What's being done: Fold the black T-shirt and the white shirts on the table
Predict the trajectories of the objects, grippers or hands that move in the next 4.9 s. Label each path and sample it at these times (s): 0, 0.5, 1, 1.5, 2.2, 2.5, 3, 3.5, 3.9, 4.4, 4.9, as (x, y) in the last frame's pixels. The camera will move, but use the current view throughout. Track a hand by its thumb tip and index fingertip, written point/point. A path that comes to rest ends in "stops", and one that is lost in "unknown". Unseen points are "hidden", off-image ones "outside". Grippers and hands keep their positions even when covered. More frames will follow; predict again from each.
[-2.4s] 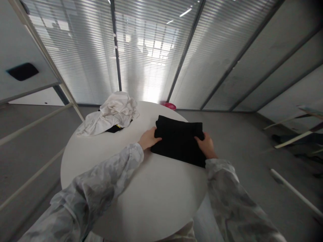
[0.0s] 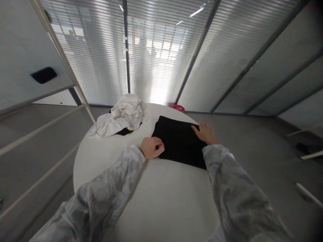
black T-shirt: (180, 140) (184, 141) (185, 139) (183, 140) (191, 141) stops
right hand: (209, 126)/(214, 123) (202, 151)/(204, 138) (202, 151)/(203, 139) (202, 155)/(204, 141) (201, 156)/(202, 142) (201, 156)/(203, 142) (211, 151)/(222, 143) (205, 155)/(209, 142) (204, 154)/(209, 142) (207, 146)/(212, 136) (208, 144)/(214, 135)

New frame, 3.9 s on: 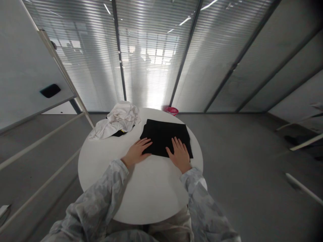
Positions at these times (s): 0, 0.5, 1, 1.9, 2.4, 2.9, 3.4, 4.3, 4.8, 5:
left hand: (168, 154)/(171, 142) (166, 151)/(168, 141) (167, 151)/(168, 139) (169, 152)/(169, 139) (168, 152)/(167, 139) (167, 152)/(167, 139) (166, 151)/(166, 139) (162, 145)/(164, 137) (142, 119)/(133, 111) (139, 116)/(136, 115)
right hand: (185, 147)/(190, 138) (189, 141)/(193, 133) (190, 139)/(195, 132) (192, 139)/(195, 133) (192, 138)/(193, 133) (192, 138)/(193, 134) (191, 138)/(192, 134) (178, 138)/(179, 134) stops

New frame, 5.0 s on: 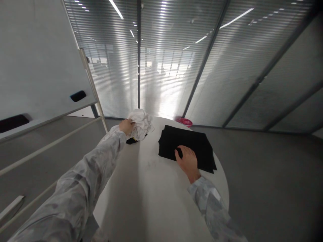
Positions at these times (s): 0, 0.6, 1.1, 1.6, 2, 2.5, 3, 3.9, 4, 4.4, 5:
white shirt: (141, 122) (145, 123) (150, 134) (150, 134) (172, 139) (159, 142) (157, 144) (157, 152) (154, 157) (156, 160) (157, 160)
left hand: (152, 123)/(149, 121) (162, 111)/(164, 110) (172, 158)/(177, 153) (154, 139)/(154, 133) (155, 138)/(155, 133) (164, 141)/(158, 130) (167, 147)/(164, 142) (162, 140)/(156, 131) (162, 141)/(156, 132) (165, 148)/(171, 144) (167, 149)/(169, 141)
right hand: (194, 150)/(195, 147) (194, 149)/(197, 143) (182, 158)/(184, 143) (182, 149)/(179, 146) (214, 145)/(217, 140) (187, 149)/(185, 143) (183, 150)/(180, 145) (184, 152)/(180, 149) (182, 153)/(177, 152) (181, 150)/(184, 139) (189, 146)/(187, 145)

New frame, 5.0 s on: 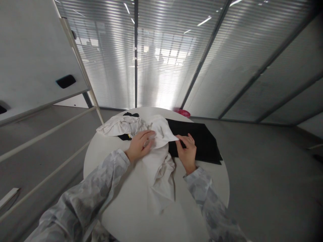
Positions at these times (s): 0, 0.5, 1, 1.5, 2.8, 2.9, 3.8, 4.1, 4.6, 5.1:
left hand: (170, 143)/(173, 134) (166, 136)/(166, 136) (163, 133)/(164, 131) (168, 140)/(166, 138) (170, 149)/(173, 146) (173, 152)/(177, 149) (170, 142)/(168, 136) (168, 138)/(167, 137) (165, 137)/(168, 136) (163, 133)/(162, 130)
right hand: (194, 140)/(192, 138) (201, 137)/(200, 134) (178, 149)/(185, 133) (201, 138)/(199, 136) (197, 139)/(193, 136) (194, 141)/(190, 136) (186, 149)/(181, 145) (187, 147)/(183, 144) (191, 140)/(191, 139) (198, 138)/(198, 135)

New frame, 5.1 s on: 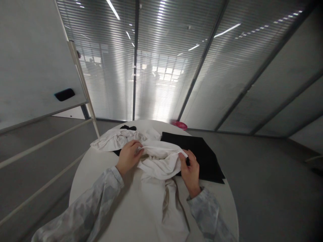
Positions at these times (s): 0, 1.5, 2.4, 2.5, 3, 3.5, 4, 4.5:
white shirt: (159, 171) (159, 174) (157, 176) (157, 176) (157, 176) (157, 177) (153, 182) (152, 182)
left hand: (161, 149)/(160, 146) (164, 156)/(167, 150) (158, 150)/(161, 147) (158, 149)/(160, 146) (158, 149)/(159, 146) (158, 150)/(161, 147) (162, 154)/(163, 153) (163, 153)/(166, 152)
right hand: (197, 155)/(197, 151) (189, 162)/(188, 160) (193, 159)/(191, 159) (188, 162)/(189, 156) (188, 161)/(185, 160) (195, 157)/(192, 152) (169, 168)/(170, 160) (174, 162)/(173, 163)

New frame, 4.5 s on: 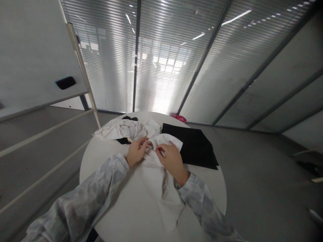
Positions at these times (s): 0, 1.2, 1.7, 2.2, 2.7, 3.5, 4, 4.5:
white shirt: (156, 166) (146, 164) (151, 148) (159, 139) (155, 139) (164, 143) (161, 136) (155, 145)
left hand: (166, 141)/(168, 141) (169, 149)/(175, 145) (168, 131)/(162, 135) unknown
right hand: (177, 148)/(175, 150) (182, 144)/(179, 138) (189, 133)/(192, 133) (210, 117)/(212, 118) (191, 140)/(189, 134) (214, 141)/(209, 139) (208, 144)/(214, 140) (192, 158)/(183, 154)

